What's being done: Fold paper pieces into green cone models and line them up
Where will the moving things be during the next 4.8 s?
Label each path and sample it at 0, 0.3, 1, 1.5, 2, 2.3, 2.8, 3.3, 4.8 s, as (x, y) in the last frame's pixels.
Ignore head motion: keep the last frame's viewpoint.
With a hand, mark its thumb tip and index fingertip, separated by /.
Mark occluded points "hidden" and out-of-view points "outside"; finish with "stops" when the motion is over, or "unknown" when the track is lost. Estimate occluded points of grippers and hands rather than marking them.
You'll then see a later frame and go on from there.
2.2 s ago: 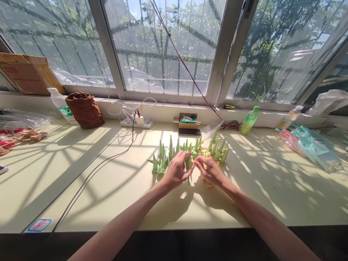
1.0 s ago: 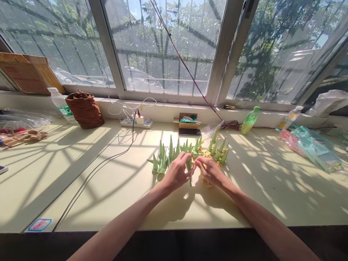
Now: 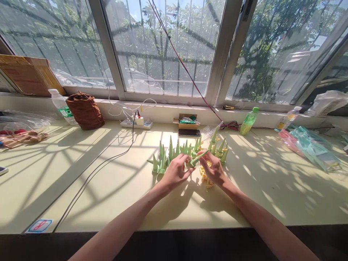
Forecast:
green paper cone: (197, 159) (196, 162) (199, 136) (197, 145) (198, 139) stops
left hand: (193, 168)/(192, 164) (195, 171)/(194, 163) (195, 170)/(194, 174) (196, 172)/(195, 176) (195, 172)/(194, 175) (195, 172)/(193, 177) (194, 171)/(192, 176) (195, 164)/(191, 174) (194, 158)/(193, 157)
right hand: (200, 158)/(199, 158) (200, 159)/(200, 160) (201, 126)/(205, 132) (194, 133)/(200, 138) (196, 148)/(196, 150) (196, 159)/(196, 155) (195, 161)/(196, 158) (196, 154)/(198, 152) (201, 159)/(198, 157)

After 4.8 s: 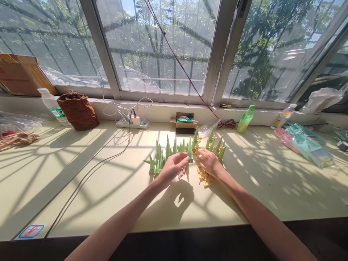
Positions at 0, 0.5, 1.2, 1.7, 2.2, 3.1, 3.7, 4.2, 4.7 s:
green paper cone: (190, 151) (190, 150) (190, 151) (188, 150) (188, 150) (192, 154) (192, 153) (193, 159) (193, 162)
left hand: (191, 158)/(190, 156) (190, 158)/(189, 157) (191, 158)/(190, 159) (190, 158)/(188, 155) (190, 158)/(188, 154) (192, 164)/(191, 158) (193, 164)/(191, 157) (192, 163)/(192, 155) (194, 163)/(191, 167)
right hand: (199, 158)/(196, 156) (200, 157)/(194, 154) (199, 156)/(195, 156) (199, 155)/(193, 154) (197, 156)/(193, 156) (198, 156)/(195, 156) (197, 156)/(198, 162) (199, 155)/(200, 162) (199, 157)/(200, 165)

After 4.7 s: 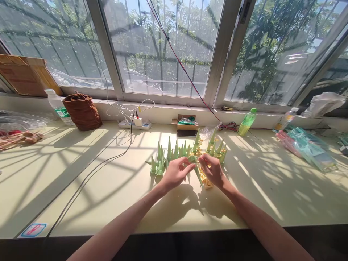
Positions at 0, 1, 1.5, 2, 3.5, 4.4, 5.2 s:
left hand: (196, 165)/(192, 169) (194, 161)/(194, 171) (195, 168)/(194, 162) (191, 159)/(192, 172) (196, 167)/(192, 159) (193, 165)/(192, 158) (196, 168)/(195, 164)

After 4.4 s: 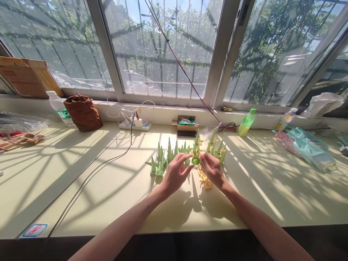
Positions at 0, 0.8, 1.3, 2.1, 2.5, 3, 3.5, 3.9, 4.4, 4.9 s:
left hand: (193, 165)/(192, 158) (197, 169)/(195, 165) (194, 165)/(194, 159) (197, 169)/(194, 163) (196, 167)/(194, 160) (193, 158)/(197, 175) (198, 173)/(196, 166) (193, 162)/(191, 164) (194, 161)/(195, 176) (197, 170)/(195, 163)

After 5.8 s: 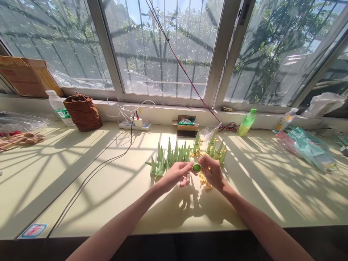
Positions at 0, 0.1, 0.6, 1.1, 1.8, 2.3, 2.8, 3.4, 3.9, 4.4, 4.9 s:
green paper cone: (196, 167) (196, 167) (195, 164) (196, 165) (195, 165) (197, 162) (195, 163) (194, 162) (192, 156) (191, 159) (191, 161)
left hand: (195, 163)/(198, 174) (196, 166)/(198, 170) (195, 170)/(199, 163) (194, 160)/(195, 179) (196, 171)/(196, 165) (193, 159)/(196, 173) (198, 170)/(196, 170) (195, 168)/(196, 161) (191, 163)/(193, 157) (191, 162)/(193, 168) (192, 163)/(193, 171)
right hand: (200, 160)/(202, 168) (201, 160)/(202, 169) (200, 160)/(202, 168) (201, 159)/(201, 166) (200, 159)/(202, 168) (202, 158)/(203, 166) (200, 161)/(203, 169) (199, 159)/(200, 166) (196, 162)/(197, 164) (195, 165)/(198, 167) (193, 168)/(197, 171)

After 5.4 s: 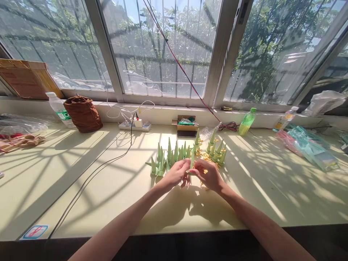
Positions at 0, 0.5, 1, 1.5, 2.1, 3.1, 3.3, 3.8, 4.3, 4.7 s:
green paper cone: (192, 162) (192, 161) (192, 163) (188, 155) (190, 166) (182, 167) (182, 167) (183, 167) (185, 168) (182, 159)
small yellow paper piece: hidden hidden (192, 172) (194, 166) (197, 165) (196, 166) (195, 166) hidden hidden hidden
left hand: (193, 160)/(194, 169) (193, 162)/(193, 169) (195, 162)/(193, 168) (192, 161)/(190, 163) (191, 168)/(191, 167) (192, 164)/(186, 164) (192, 163)/(186, 164) (192, 165)/(187, 163) (188, 164)/(188, 167) (184, 156)/(184, 159)
right hand: (190, 169)/(196, 173) (190, 171)/(196, 176) (190, 171)/(196, 177) (198, 163)/(198, 166) (198, 164)/(197, 165) (198, 166)/(197, 169) (198, 165)/(198, 168) (198, 158)/(198, 158) (200, 159)/(197, 157) (201, 158)/(197, 157)

